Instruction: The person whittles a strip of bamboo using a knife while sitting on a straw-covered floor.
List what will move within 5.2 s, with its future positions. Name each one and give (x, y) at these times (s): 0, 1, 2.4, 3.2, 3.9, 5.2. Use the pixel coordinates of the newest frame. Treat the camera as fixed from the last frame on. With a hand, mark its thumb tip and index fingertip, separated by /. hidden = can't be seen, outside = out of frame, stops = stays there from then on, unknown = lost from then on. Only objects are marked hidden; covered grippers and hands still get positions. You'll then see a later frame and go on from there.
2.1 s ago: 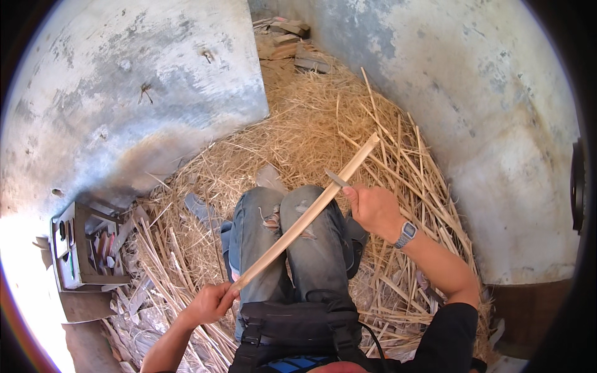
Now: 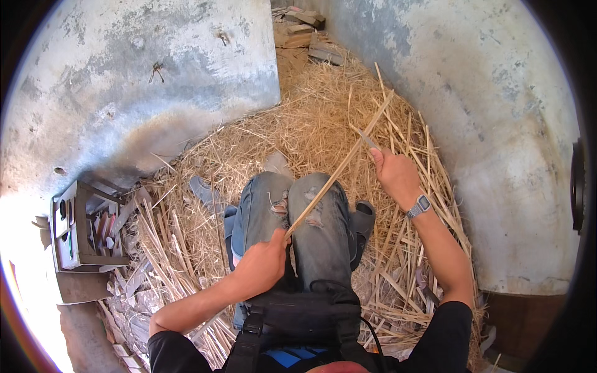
long bamboo strip: (317, 199) (305, 194) (307, 193) (303, 195) (306, 208) (306, 204)
small knife with pink handle: (372, 145) (412, 110) (401, 105) (350, 140) (299, 194) (322, 190)
left hand: (284, 247)/(283, 239) (246, 254)/(247, 249) (257, 242)/(257, 247) (260, 243)/(253, 245) (298, 222)/(294, 229) (306, 215)/(303, 228)
right hand: (371, 152)/(380, 166) (418, 121)/(422, 126) (402, 110)/(402, 103) (356, 150)/(351, 133) (318, 203)/(305, 187) (330, 202)/(319, 183)

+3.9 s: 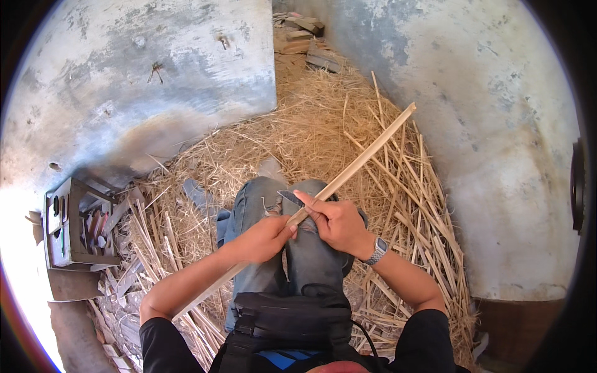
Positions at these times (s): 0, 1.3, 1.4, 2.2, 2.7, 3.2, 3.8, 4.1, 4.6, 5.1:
long bamboo strip: (302, 214) (303, 209) (305, 210) (312, 208) (317, 207) (317, 206) (317, 209) (323, 198) (321, 202) (320, 206)
small knife with pink handle: (297, 200) (319, 196) (338, 190) (364, 184) (331, 197) (329, 195) (334, 202) (322, 221) (387, 153) (350, 166)
right hand: (314, 209)/(302, 193) (327, 208)/(317, 189) (334, 197)/(330, 179) (353, 191)/(358, 193) (335, 198)/(336, 206) (335, 199)/(337, 215) (323, 208)/(331, 217) (318, 229)/(326, 236) (393, 159)/(387, 171) (362, 171)/(358, 174)

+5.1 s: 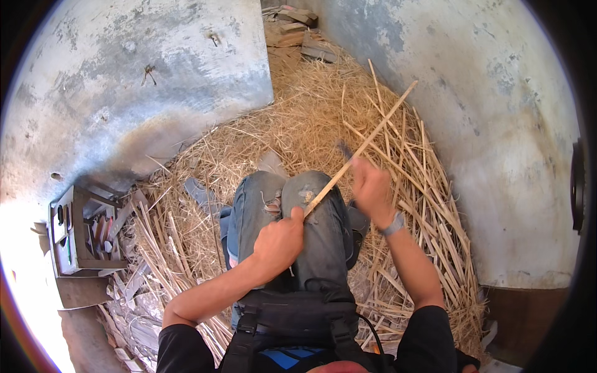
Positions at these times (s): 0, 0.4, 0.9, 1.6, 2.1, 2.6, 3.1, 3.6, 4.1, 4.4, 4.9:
small knife with pink handle: (349, 155) (331, 189) (347, 170) (389, 130) (382, 128) (353, 149) (315, 199) (323, 203) (366, 177) (333, 192) (393, 170)
right hand: (362, 159)/(358, 163) (340, 188)/(339, 186) (363, 173)/(364, 183) (389, 140)/(386, 156) (378, 140)/(374, 154) (350, 165)/(351, 175) (329, 199)/(334, 210) (313, 210)/(321, 211) (341, 192)/(350, 200) (316, 204)/(330, 208) (361, 180)/(368, 185)

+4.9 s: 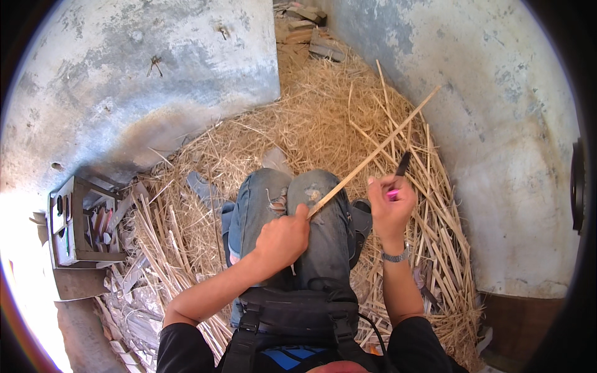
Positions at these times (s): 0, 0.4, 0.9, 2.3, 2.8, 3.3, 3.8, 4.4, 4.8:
long bamboo strip: (324, 201) (321, 200) (311, 207) (307, 204) (302, 204) (312, 201) (306, 213) stops
small knife with pink handle: (400, 173) (351, 181) (396, 151) (360, 167) (343, 175) (401, 137) (400, 149) (346, 191) (340, 199)
left hand: (305, 222)/(298, 218) (304, 223)/(297, 218) (265, 248)/(260, 243) (254, 255)/(246, 260) (250, 254)/(239, 268) (249, 258)/(236, 270) (247, 265)/(240, 262) (237, 262)/(244, 242) (237, 259)/(246, 237)
right hand: (368, 182)/(374, 187) (324, 195)/(347, 197) (371, 153)/(385, 166) (368, 170)/(370, 183) (358, 174)/(364, 189) (400, 142)/(404, 164) (396, 159)/(398, 183) (359, 186)/(364, 195) (353, 196)/(362, 208)

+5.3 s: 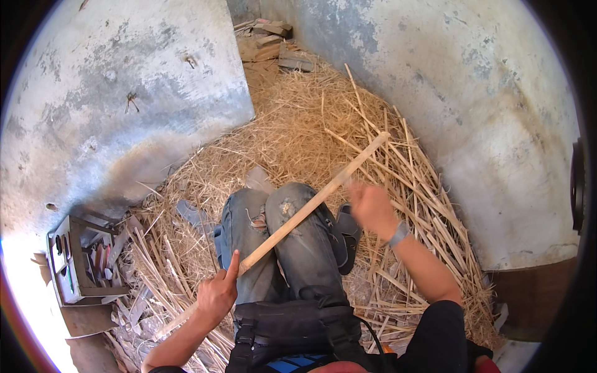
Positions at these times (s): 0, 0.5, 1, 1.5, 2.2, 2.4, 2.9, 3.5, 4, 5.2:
long bamboo strip: (287, 228) (293, 227) (292, 227) (294, 226) (292, 225) (298, 220) (289, 200) (144, 169) (250, 206) (313, 207)
small knife with pink handle: (347, 181) (400, 152) (371, 172) (397, 135) (332, 178) (324, 186) (335, 215) (336, 203) (347, 172) (363, 165)
left hand: (230, 278)/(237, 252) (234, 277)/(238, 252) (234, 278)/(237, 253) (233, 276)/(238, 251) (241, 277)/(245, 250) (260, 263)/(263, 234) (270, 229)/(268, 217) (149, 151)/(161, 122) (270, 193)/(282, 178) (282, 236)/(286, 243)
right hand: (358, 179)/(365, 192) (391, 145)/(392, 166) (359, 168)/(367, 183) (401, 144)/(404, 128) (340, 184)/(337, 169) (336, 196)/(329, 178) (323, 224)/(325, 200) (319, 208)/(322, 197) (330, 170)/(342, 170) (362, 176)/(352, 168)

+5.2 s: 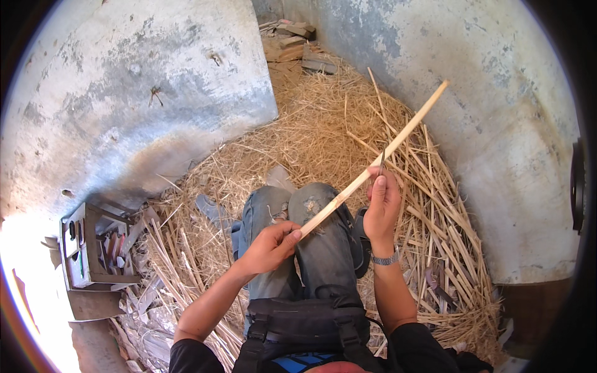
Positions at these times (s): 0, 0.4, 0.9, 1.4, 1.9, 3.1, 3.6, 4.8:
long bamboo strip: (331, 206) (329, 210) (316, 210) (303, 186) (312, 201) (310, 212) (310, 209) (317, 223)
small knife with pink handle: (382, 168) (330, 222) (334, 193) (331, 167) (386, 120) (401, 125) (387, 146) (384, 155)
left hand: (299, 234)/(302, 240) (305, 234)/(312, 245) (304, 224)/(311, 236) (288, 207)/(299, 217) (283, 240)/(289, 240) (245, 272)/(243, 255) (244, 270)/(242, 254) (248, 281)/(249, 264)
right hand: (380, 178)/(371, 170) (333, 225)/(346, 229) (333, 199)/(350, 204) (325, 164)/(341, 170) (388, 128)/(373, 137) (404, 129)/(404, 144) (388, 149)/(386, 163) (389, 161)/(384, 173)

